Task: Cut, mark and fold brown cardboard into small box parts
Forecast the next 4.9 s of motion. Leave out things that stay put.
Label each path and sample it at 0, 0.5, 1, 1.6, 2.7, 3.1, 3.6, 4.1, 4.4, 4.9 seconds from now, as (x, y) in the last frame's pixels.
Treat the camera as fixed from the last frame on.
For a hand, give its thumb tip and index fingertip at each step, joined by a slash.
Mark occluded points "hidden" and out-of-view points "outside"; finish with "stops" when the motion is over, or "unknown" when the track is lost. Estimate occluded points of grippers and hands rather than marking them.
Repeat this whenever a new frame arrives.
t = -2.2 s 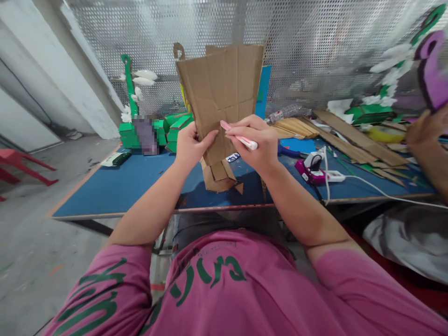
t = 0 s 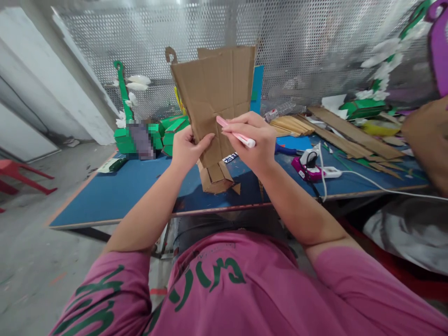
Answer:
large brown cardboard sheet: (211, 86) (211, 86) (214, 84) (213, 83) (201, 84) (172, 90) (173, 100) (183, 128) (178, 125) (184, 132)
small rectangular cardboard panel: hidden hidden hidden hidden (228, 160) (225, 161) (227, 140) (236, 130) (212, 153) (213, 163)
pink utility knife: (236, 133) (239, 137) (238, 134) (238, 131) (243, 138) (233, 157) (242, 129) (255, 138) (232, 146) (231, 149)
left hand: (213, 136)/(208, 132) (213, 134)/(208, 131) (214, 135)/(209, 132) (213, 135)/(208, 133) (196, 127)/(193, 125) (182, 120)/(180, 119) (181, 123)/(178, 123) (182, 137)/(169, 125) (197, 134)/(193, 129) (209, 151)/(206, 147)
right hand: (226, 132)/(221, 132) (230, 137)/(223, 134) (230, 133)/(224, 132) (229, 130)/(223, 127) (234, 140)/(232, 142) (227, 176)/(218, 158) (236, 144)/(236, 136) (244, 130)/(244, 132) (222, 149)/(225, 144) (219, 159)/(223, 152)

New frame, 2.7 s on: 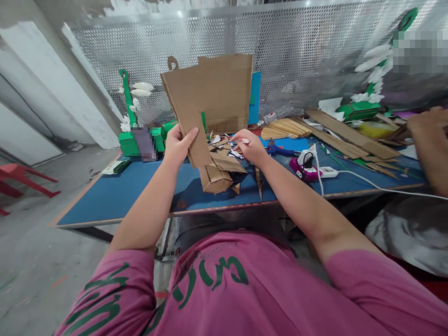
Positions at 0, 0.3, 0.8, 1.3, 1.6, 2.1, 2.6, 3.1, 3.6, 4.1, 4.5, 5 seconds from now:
large brown cardboard sheet: (202, 91) (175, 96) (175, 105) (184, 131) (180, 128) (185, 135) stops
small rectangular cardboard panel: (228, 161) (225, 162) (227, 142) (236, 132) (212, 155) (214, 164) stops
pink utility knife: (242, 140) (233, 158) (241, 132) (253, 140) (231, 147) (231, 151) (232, 154) (232, 154) (233, 154) (242, 143) (236, 148) (233, 158)
left hand: (198, 130)/(195, 128) (184, 123)/(182, 123) (183, 127)/(180, 127) (183, 139)/(172, 129) (198, 137)/(194, 132) (210, 153)/(207, 149) (211, 157)/(208, 156) (208, 157)/(206, 156) (208, 158)/(206, 157) (209, 158)/(209, 152) stops
right hand: (234, 142)/(231, 144) (227, 176)/(219, 160) (236, 146)/(235, 139) (242, 133)/(243, 134) (222, 151)/(225, 146) (219, 160)/(223, 154) (222, 162)/(224, 159) (222, 164)/(223, 159) (223, 163)/(224, 159) (231, 146)/(233, 146) (231, 153)/(232, 152) (229, 167)/(229, 161)

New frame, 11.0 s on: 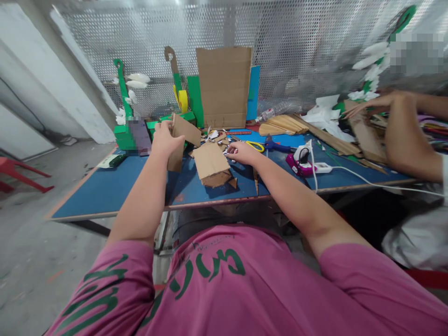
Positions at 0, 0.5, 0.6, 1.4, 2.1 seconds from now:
large brown cardboard sheet: (183, 130) (169, 106) (165, 98) (214, 115) (245, 81)
right hand: (226, 156)/(228, 155) (226, 156)/(227, 155) (226, 157)/(227, 156) (223, 148)/(220, 145) (235, 138)/(233, 133)

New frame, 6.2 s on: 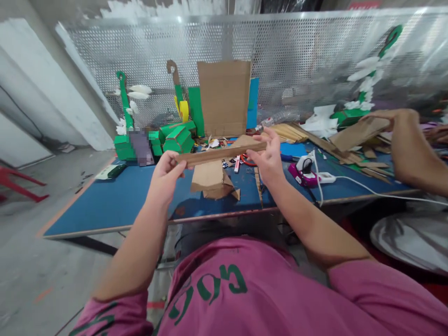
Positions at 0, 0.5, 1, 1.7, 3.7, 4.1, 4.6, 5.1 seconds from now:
long narrow cardboard strip: (221, 154) (227, 181) (227, 183) (239, 172) (245, 170) (247, 170) (244, 170) (243, 171)
left hand: (188, 161)/(181, 158) (192, 189)/(189, 186) (194, 194)/(189, 190) (198, 195)/(192, 186) unknown
right hand: (243, 154)/(255, 131) (242, 184)/(243, 178) (245, 185)/(246, 179) (254, 172)/(258, 171) (257, 169)/(262, 170) stops

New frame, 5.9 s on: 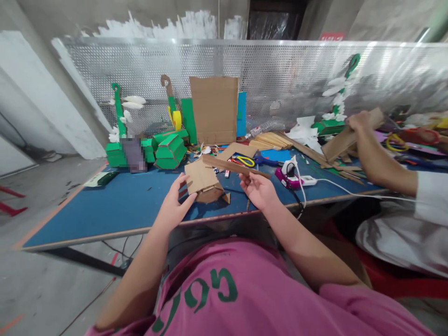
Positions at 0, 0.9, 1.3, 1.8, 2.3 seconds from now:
long narrow cardboard strip: (235, 167) (246, 164) (241, 166) stops
left hand: (195, 194)/(190, 176) (199, 196)/(200, 181) (197, 196)/(197, 184) stops
right hand: (248, 174)/(252, 171) (254, 174)/(259, 168) (252, 172)/(255, 168) (252, 172)/(254, 169) (260, 167)/(256, 167)

